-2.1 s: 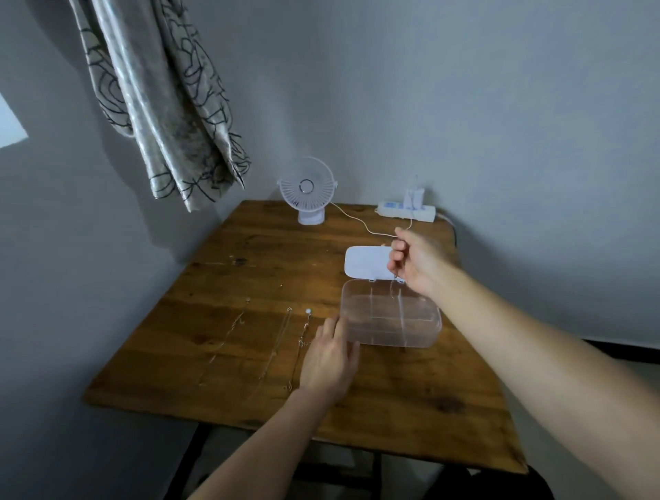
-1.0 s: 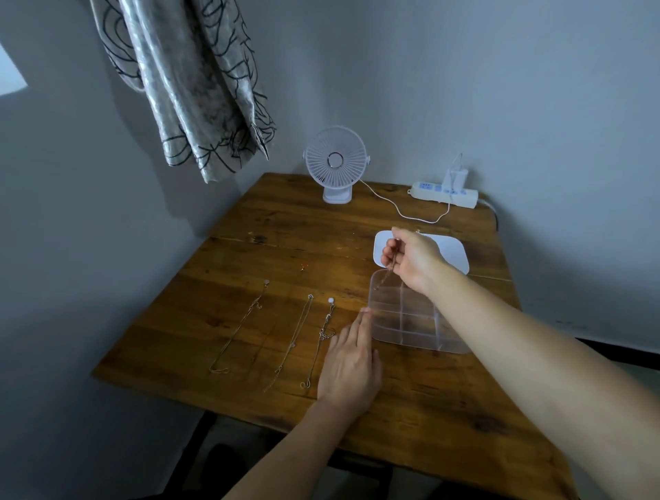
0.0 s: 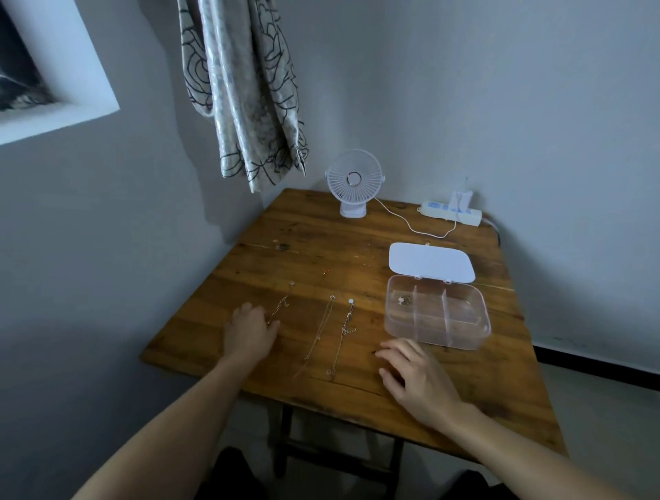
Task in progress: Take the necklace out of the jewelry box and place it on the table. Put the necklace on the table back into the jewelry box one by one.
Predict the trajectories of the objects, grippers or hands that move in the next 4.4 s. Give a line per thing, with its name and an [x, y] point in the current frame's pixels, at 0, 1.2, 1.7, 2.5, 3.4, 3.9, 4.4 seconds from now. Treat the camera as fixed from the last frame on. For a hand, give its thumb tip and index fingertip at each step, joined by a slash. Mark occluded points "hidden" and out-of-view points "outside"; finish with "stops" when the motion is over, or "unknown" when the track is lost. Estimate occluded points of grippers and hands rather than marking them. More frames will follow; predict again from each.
silver chain necklace with small charms: [274, 312] [357, 311] [400, 315] [398, 322] stops
fine gold necklace with red pendant: [311, 305] [311, 305] [311, 305] [311, 305] [309, 314] [361, 324] [440, 301]
left hand: [277, 319]/[265, 312] [370, 257]/[373, 269] [417, 285]/[417, 289] [301, 322]/[295, 316] [312, 317]/[308, 321] [368, 254]/[370, 262] [464, 243]/[469, 248]
right hand: [381, 368]/[376, 354] [449, 364]/[449, 361] [471, 368]/[471, 366] [465, 372]/[465, 364] [463, 370]/[465, 363] [465, 368]/[465, 361] [490, 370]/[488, 362]

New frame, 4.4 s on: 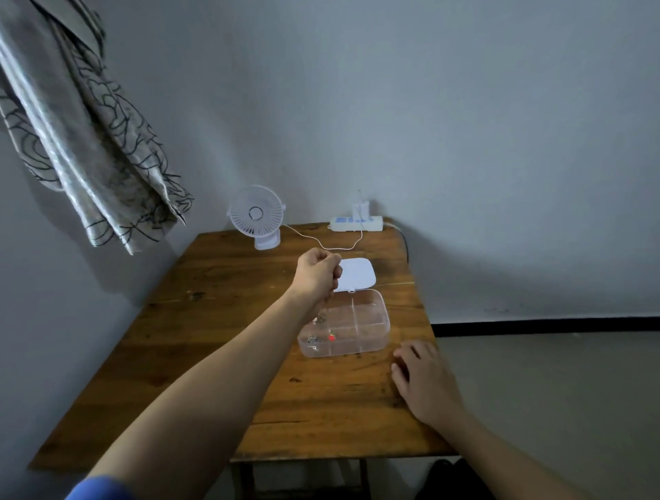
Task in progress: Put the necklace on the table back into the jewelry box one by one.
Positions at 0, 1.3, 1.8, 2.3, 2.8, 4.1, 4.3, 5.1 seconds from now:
fine gold necklace with red pendant: [332, 314] [367, 329] stops
silver necklace with round white pendant: [259, 366] [259, 366] [262, 366] [305, 313] [357, 309] [372, 314] stops
long thin beaded chain necklace: [239, 362] [239, 362] [239, 362] [239, 362] [239, 362] [239, 362] [229, 377] [245, 366]
left hand: [335, 258]/[340, 262] [338, 305]/[338, 307] [267, 374]/[258, 370] [292, 295]/[297, 303] [356, 271]/[361, 272] [218, 413]/[209, 417] [216, 415]/[208, 423] [220, 420]/[221, 421]
right hand: [394, 365]/[394, 357] [393, 363]/[396, 359] [394, 365]/[396, 359] [395, 364]/[396, 361] [395, 367]/[397, 361] [255, 364]/[258, 358] [238, 338]/[245, 332] [255, 321]/[256, 318]

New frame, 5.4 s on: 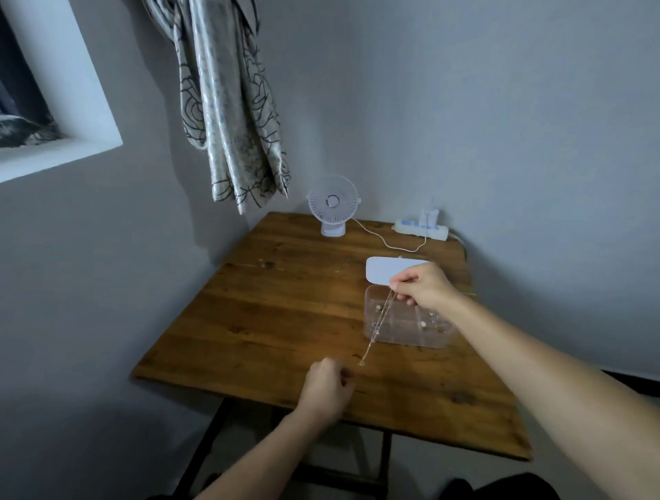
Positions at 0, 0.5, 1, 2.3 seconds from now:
long thin beaded chain necklace: [377, 325] [486, 365] [472, 371] [470, 372]
left hand: [354, 378]/[358, 372] [472, 415]/[468, 412] [485, 420]/[478, 414] [378, 318]/[362, 305]
right hand: [393, 288]/[392, 288] [489, 324]/[492, 327] [460, 328]/[463, 329] [444, 262]/[446, 250]

